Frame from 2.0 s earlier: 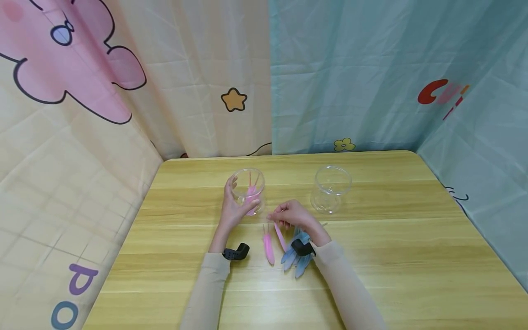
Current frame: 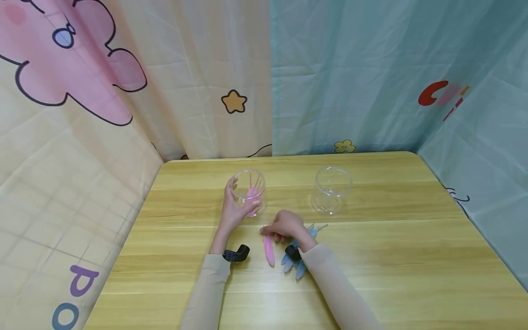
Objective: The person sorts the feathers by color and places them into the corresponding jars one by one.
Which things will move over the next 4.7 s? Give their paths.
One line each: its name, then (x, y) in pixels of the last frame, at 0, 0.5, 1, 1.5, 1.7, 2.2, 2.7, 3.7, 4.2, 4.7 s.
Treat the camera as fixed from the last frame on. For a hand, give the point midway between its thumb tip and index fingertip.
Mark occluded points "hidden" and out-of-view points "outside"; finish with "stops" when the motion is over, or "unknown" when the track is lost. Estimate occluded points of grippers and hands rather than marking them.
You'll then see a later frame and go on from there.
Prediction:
pink feather: (270, 251) (274, 249) (276, 250) (272, 226) (268, 206) (260, 181) (255, 194) hidden hidden hidden
right hand: (266, 236) (262, 239) (263, 240) (264, 213) (264, 191) (266, 167) (261, 179) (265, 244) (262, 246) (260, 246)

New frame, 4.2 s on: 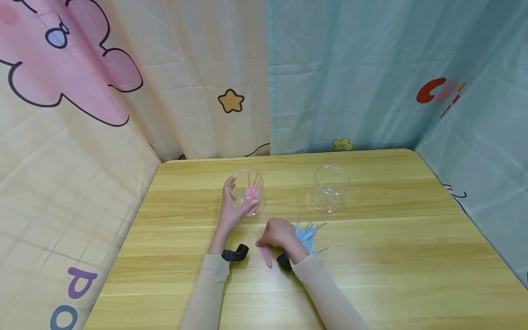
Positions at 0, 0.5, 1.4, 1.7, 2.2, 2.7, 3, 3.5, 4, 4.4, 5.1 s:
pink feather: (266, 255) (267, 253) (267, 235) (262, 206) (254, 180) (252, 194) hidden hidden hidden hidden hidden
right hand: (261, 245) (259, 245) (260, 222) (260, 193) (256, 166) (253, 173) (260, 174) (279, 172) (315, 166) (334, 170) (336, 180)

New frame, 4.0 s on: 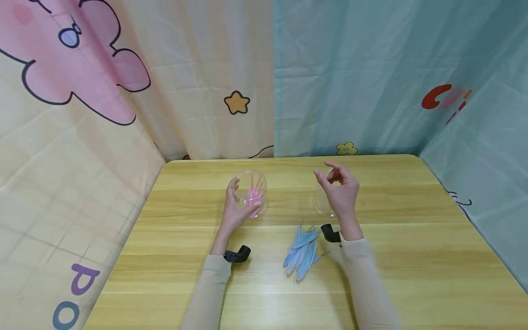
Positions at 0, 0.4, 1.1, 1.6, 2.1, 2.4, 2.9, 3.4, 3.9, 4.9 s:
left hand: (246, 191) (246, 191) (246, 191) (246, 190) (245, 191) (242, 191) (259, 192) (304, 212) (303, 224) (302, 227)
right hand: (319, 168) (338, 173) (339, 184) (339, 186) (335, 189) unknown

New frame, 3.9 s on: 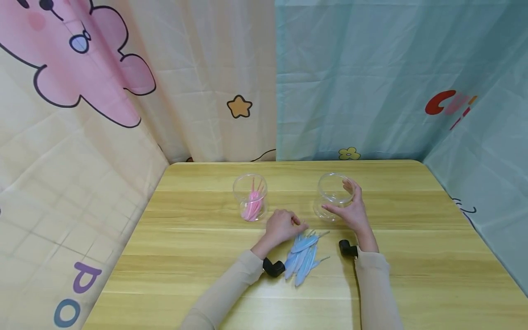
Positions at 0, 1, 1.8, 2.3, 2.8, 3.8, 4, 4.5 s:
light blue feather: (297, 245) (295, 245) (300, 223) (328, 183) (329, 192) (330, 205) stops
left hand: (302, 228) (301, 230) (306, 200) (324, 169) (329, 179) (320, 241) (321, 242) (320, 238)

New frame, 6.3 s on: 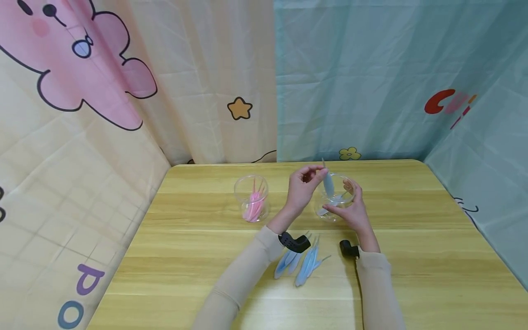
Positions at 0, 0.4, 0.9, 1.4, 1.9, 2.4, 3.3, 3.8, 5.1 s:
light blue feather: (328, 183) (332, 179) (333, 200) hidden hidden hidden hidden hidden hidden
light blue feather: (290, 256) (290, 256) (290, 256) (290, 256) (290, 256) (292, 253) (292, 251) (306, 230) (333, 200)
left hand: (325, 171) (328, 169) (325, 183) (310, 216) (300, 241) (303, 243) (304, 237) (313, 213) (328, 176)

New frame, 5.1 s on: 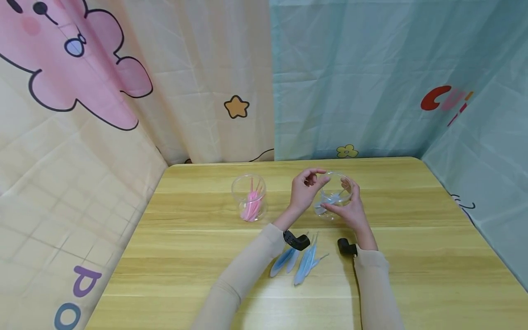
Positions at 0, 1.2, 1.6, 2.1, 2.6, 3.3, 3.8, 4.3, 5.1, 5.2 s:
light blue feather: (282, 260) (282, 260) (282, 257) (281, 257) (288, 245) (321, 200) (330, 181) (331, 200) hidden hidden
left hand: (326, 175) (301, 241) (299, 245) (300, 242) (303, 227) (324, 178) (322, 160) (319, 179) (300, 242) (298, 245)

